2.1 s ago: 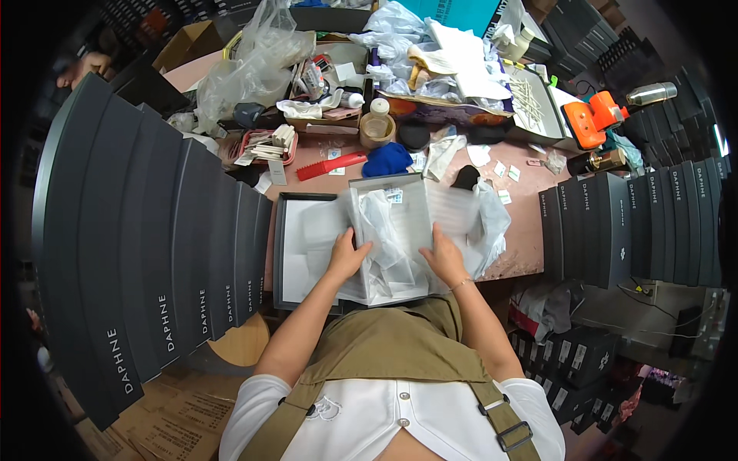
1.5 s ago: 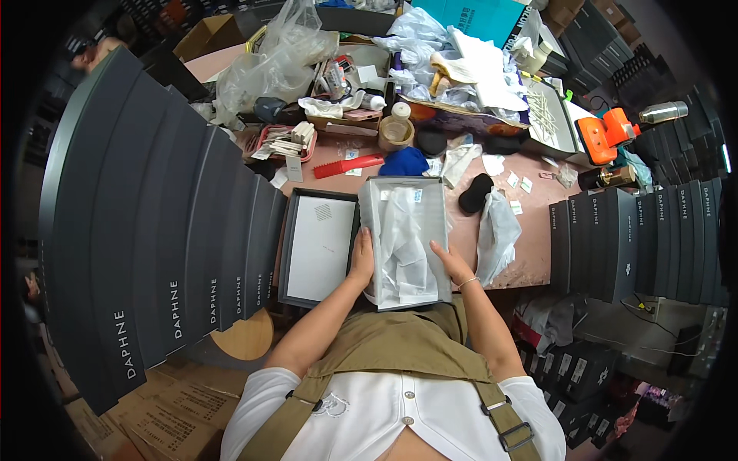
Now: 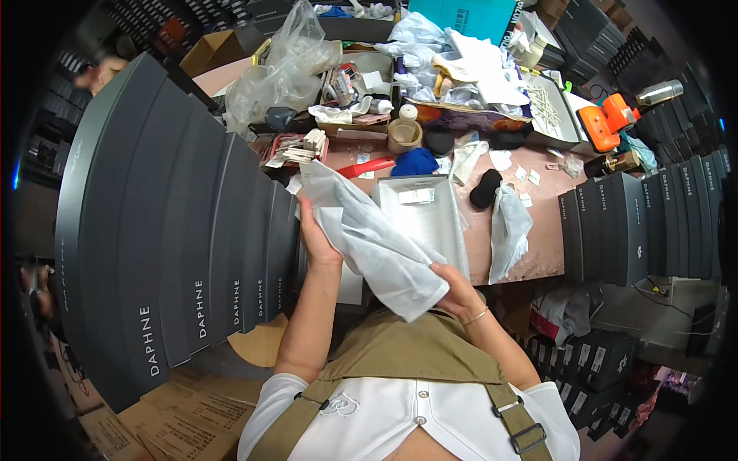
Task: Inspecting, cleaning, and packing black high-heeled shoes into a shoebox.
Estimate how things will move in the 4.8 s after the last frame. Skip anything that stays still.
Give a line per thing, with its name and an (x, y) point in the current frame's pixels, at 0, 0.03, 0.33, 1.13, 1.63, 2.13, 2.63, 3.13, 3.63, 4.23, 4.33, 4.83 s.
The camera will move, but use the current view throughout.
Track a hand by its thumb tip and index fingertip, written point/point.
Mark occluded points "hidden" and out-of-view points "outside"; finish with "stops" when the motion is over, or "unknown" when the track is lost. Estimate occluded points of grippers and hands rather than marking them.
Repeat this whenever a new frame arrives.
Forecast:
black high-heeled shoe: (381, 251) (380, 251) (377, 242) (416, 234) (402, 234) (409, 243) (415, 255) (487, 254) (484, 256) (445, 263) (445, 267) (427, 274)
white shoe dust bag: (371, 244) (371, 244) (370, 237) (317, 226) (334, 243) stops
round wooden stool: (258, 342) (258, 342) (258, 342) (258, 342) (258, 342) (258, 342) (264, 331) (291, 336) (383, 357) (380, 364) (386, 360) (376, 372)
white foam toe pad: hidden hidden hidden (406, 208) (408, 212) (411, 216) (414, 219) (489, 231) (477, 238) (437, 245) (434, 248) (416, 260)
left hand: (299, 199)/(324, 187) (298, 195)/(323, 183) (288, 170)/(317, 170) (355, 241)/(358, 226) (400, 226)/(394, 215) (398, 230)/(386, 220) (287, 352)/(294, 348) (309, 357)/(318, 344) (398, 369)/(412, 362) (387, 385)/(400, 384) (400, 382)/(413, 381) (398, 378)/(407, 382)
right hand: (436, 261)/(417, 254) (435, 262)/(417, 253) (435, 261)/(419, 244) (449, 269)/(444, 255) (453, 258)/(457, 257) (418, 246)/(413, 237) (422, 251)/(419, 261) (492, 262)/(486, 261) (491, 263)/(482, 262) (456, 269)/(448, 267) (454, 271)/(448, 269) (440, 282)/(428, 270)

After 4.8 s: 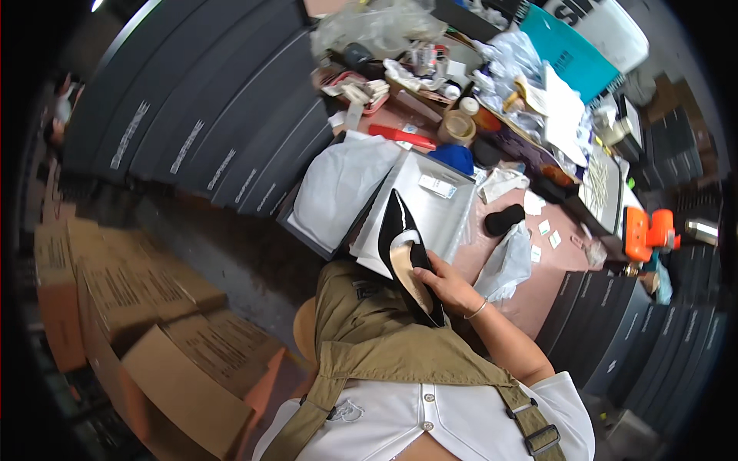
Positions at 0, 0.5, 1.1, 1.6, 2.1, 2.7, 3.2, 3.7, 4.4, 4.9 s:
black high-heeled shoe: (407, 256) (363, 261) (353, 278) (374, 246) (388, 236) (353, 239) (340, 268) (345, 283) (345, 271) (345, 279)
white cardboard toe insert: hidden hidden hidden hidden (394, 212) (432, 192) stops
crumpled white paper wad: hidden hidden hidden (395, 263) (407, 244) (420, 223) stops
white foam toe pad: (405, 239) (370, 244) (359, 252) (396, 256) (406, 237) (418, 215) stops
left hand: (327, 347)/(333, 357) (302, 242)/(313, 229) (329, 247)/(363, 258) (354, 212)/(387, 225) (373, 195)/(399, 212) (331, 214)/(363, 221) (341, 213)/(357, 210) (354, 233)/(362, 216) (352, 220)/(363, 220) (356, 232)/(367, 224)
right hand: (414, 269)/(410, 254) (368, 281)/(366, 264) (356, 261)/(370, 258) (404, 267)/(412, 270) (396, 226)/(403, 221) (356, 265)/(368, 233) (329, 258)/(339, 247) (339, 307)/(341, 290) (344, 256)/(354, 252) (346, 267)/(354, 266)

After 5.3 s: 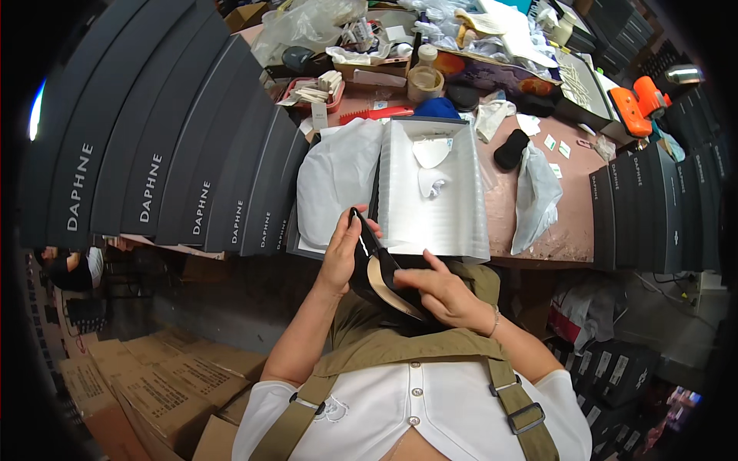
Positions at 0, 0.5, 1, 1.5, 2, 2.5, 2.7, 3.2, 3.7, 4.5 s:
black high-heeled shoe: (383, 279) (381, 276) (378, 234) (391, 240) (378, 235) (367, 241) (379, 238) (377, 231) (385, 231) (343, 208)
white cardboard toe insert: (431, 151) (431, 151) (425, 147) (383, 220) (372, 213) hidden hidden hidden hidden hidden
crumpled white paper wad: (436, 188) (436, 188) (436, 188) (436, 188) (436, 188) (436, 188) (428, 185) (411, 198) (378, 218) hidden
white foam toe pad: (428, 181) (428, 181) (428, 181) (428, 181) (422, 173) (364, 218) (377, 214) (372, 207) (384, 206) (348, 172)
left hand: (356, 218)/(370, 209) (360, 229)/(369, 215) (348, 220)/(382, 221) (362, 222)/(393, 222) (354, 221)/(385, 223) (354, 236)/(376, 234) (358, 228)/(384, 232) (348, 219)/(379, 219) (375, 229)/(379, 216) (339, 199)/(377, 204)
right hand: (407, 310)/(390, 289) (383, 319)/(377, 303) (427, 162)/(432, 154) (407, 245)/(400, 235) (431, 184)/(422, 174) (401, 206)/(389, 167) (439, 198)/(435, 181) (411, 208)/(409, 189) (393, 233)/(392, 226) (399, 256)/(409, 189)

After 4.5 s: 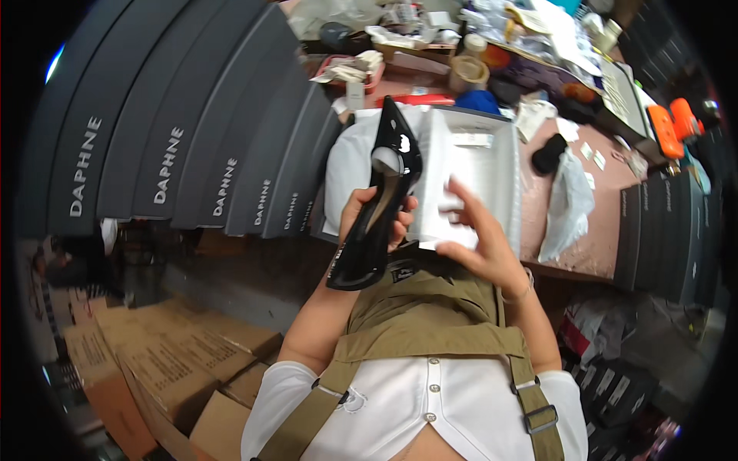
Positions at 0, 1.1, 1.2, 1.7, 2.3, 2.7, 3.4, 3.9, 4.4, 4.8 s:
black high-heeled shoe: (378, 198) (381, 214) (380, 214) (384, 213) (413, 229) (418, 231) (427, 231) (473, 222) (460, 217) (459, 214)
left hand: (375, 188)/(414, 197) (391, 200)/(437, 197) (390, 196)/(435, 194) (391, 207)/(435, 194) (410, 240)/(416, 260) (414, 235)/(415, 256) (417, 222)/(439, 242) (396, 175)/(416, 169) (378, 176)/(410, 183) (378, 174)/(413, 182)
right hand: (434, 255)/(450, 186) (413, 288)/(416, 274) (413, 291)/(414, 270) (394, 321)/(381, 306) (428, 225)/(447, 221) (463, 207)/(456, 221) (475, 233)/(474, 221) (531, 261)/(496, 219) (537, 226)/(483, 217) (532, 228)/(486, 220)

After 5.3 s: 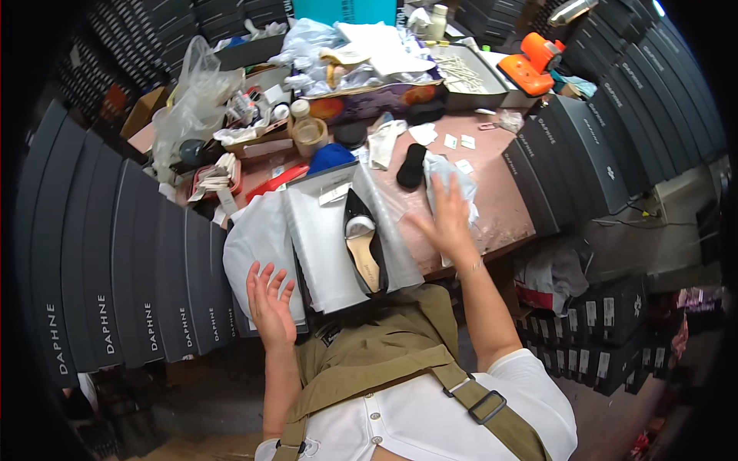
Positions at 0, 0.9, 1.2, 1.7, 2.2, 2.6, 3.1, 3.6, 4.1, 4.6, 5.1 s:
black high-heeled shoe: hidden (254, 271) (325, 279) (350, 209) (316, 254) (306, 255) (337, 292) (309, 289) (302, 293) (305, 294) (324, 305)
white shoe dust bag: (452, 190) (272, 290) (309, 303) (256, 242) (251, 251) stops
white foam toe pad: hidden hidden hidden (327, 192) (321, 257) (296, 230) (311, 227) (326, 224) (328, 218) stops
crumpled white paper wad: hidden hidden hidden hidden hidden hidden hidden (297, 274) (293, 280) (332, 262) (336, 209)
white cardboard toe insert: hidden hidden hidden hidden hidden hidden hidden hidden hidden (293, 278) (306, 287)
thin white shoe support stick: hidden hidden hidden (361, 222) (333, 275) (454, 58) hidden hidden hidden hidden hidden
left hand: (259, 276)/(261, 261) (288, 303)/(305, 282) (274, 300)/(277, 296) (284, 291)/(268, 271) (316, 269)/(302, 241) (266, 236)/(316, 234) (291, 278)/(322, 262) (270, 278)/(305, 267) (271, 284)/(302, 275) (272, 284)/(305, 276) (286, 290)/(312, 280)
right hand: (417, 223)/(439, 184) (344, 323)/(345, 319) (347, 271)/(328, 206) (396, 251)/(391, 221) (341, 293)/(350, 286) (446, 88)/(449, 73) (310, 268)/(310, 263) (334, 240)/(331, 224) (330, 272)/(324, 262) (335, 275)/(333, 268) (319, 295)/(316, 291)

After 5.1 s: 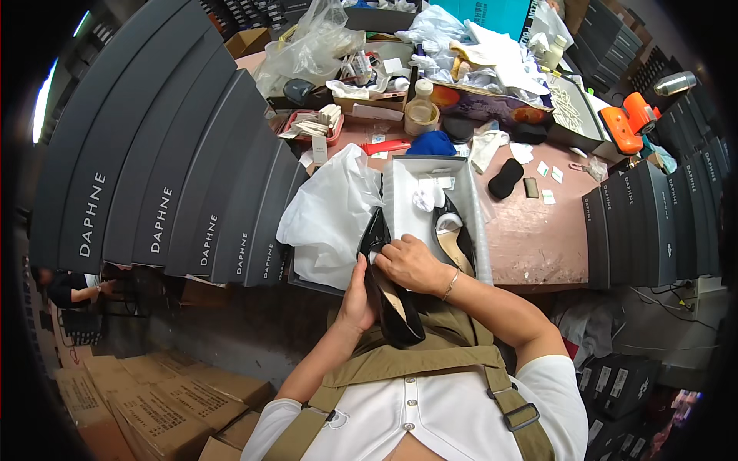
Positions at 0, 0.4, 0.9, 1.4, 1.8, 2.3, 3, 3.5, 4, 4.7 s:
black high-heeled shoe: (387, 280) (369, 262) (372, 297) (365, 303) (377, 307) (387, 310) (383, 301) (381, 287) (389, 300) (376, 282)
white cardboard toe insert: (375, 257) (423, 201) (423, 201) (423, 201) (423, 201) (423, 201) (423, 201) (423, 201) (423, 201) (414, 214)
left hand: (357, 254)/(384, 252) (341, 241)/(376, 242) (335, 238)/(360, 239) (343, 262)/(355, 250) (349, 251)/(359, 244) (363, 256)/(374, 244) (354, 259)/(375, 249) (360, 250)/(379, 241) (355, 276)/(391, 270) (346, 261)/(381, 255)
right hand: (387, 268)/(386, 263) (390, 268)/(386, 240) (349, 288)/(354, 280) (378, 338)/(367, 320) (362, 285)/(371, 283) (376, 295)/(384, 289) (394, 339)/(381, 302) (361, 311)/(371, 289) (435, 202)/(439, 192) (420, 223)/(421, 208)

